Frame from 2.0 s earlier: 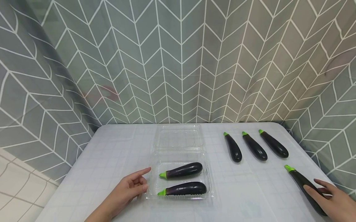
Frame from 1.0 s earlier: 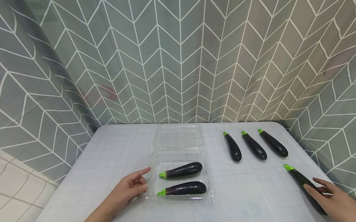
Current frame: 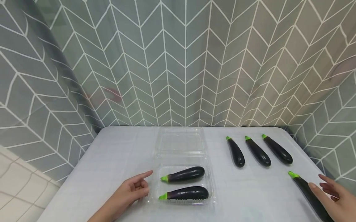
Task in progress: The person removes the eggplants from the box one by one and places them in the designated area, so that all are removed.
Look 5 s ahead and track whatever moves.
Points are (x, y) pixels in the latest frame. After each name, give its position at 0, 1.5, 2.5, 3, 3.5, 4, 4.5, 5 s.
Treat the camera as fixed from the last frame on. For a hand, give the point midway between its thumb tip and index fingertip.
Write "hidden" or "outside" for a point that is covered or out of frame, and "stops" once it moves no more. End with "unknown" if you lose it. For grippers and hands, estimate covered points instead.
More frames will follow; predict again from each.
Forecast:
dark purple eggplant with green stem: (185, 175) (185, 175) (185, 175) (185, 175) (184, 177) (184, 176) (186, 167) (206, 162)
right hand: (320, 182) (223, 160) (191, 174) (185, 178) (182, 179) (181, 177) (185, 170) (206, 165)

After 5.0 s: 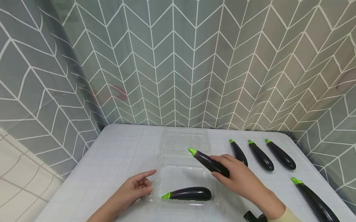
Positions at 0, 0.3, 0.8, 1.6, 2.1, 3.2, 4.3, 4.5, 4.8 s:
dark purple eggplant with green stem: (210, 163) (223, 167) (239, 171) (264, 179) (277, 188) (288, 199) (289, 200) stops
right hand: (211, 167) (223, 170) (239, 174) (262, 181) (277, 189) (289, 201) (290, 200) stops

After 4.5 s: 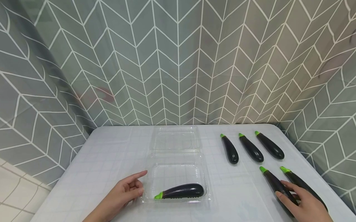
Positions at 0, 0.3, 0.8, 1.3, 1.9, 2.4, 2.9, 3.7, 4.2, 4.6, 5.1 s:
dark purple eggplant with green stem: (182, 191) (182, 191) (182, 191) (182, 191) (182, 191) (182, 191) (182, 191) (180, 190) (179, 177) (187, 166) (205, 165)
right hand: (280, 189) (281, 188) (282, 187) (265, 180) (219, 164) (200, 166) (185, 178) (179, 194) (179, 181) (186, 170) (203, 168)

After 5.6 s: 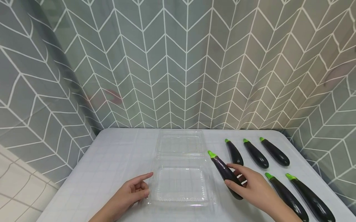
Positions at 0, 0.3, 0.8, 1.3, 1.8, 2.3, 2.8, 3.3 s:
dark purple eggplant with green stem: (226, 175) (234, 179) (245, 188) (253, 195) (257, 196) stops
right hand: (224, 175) (232, 178) (244, 187) (253, 194) (258, 195) stops

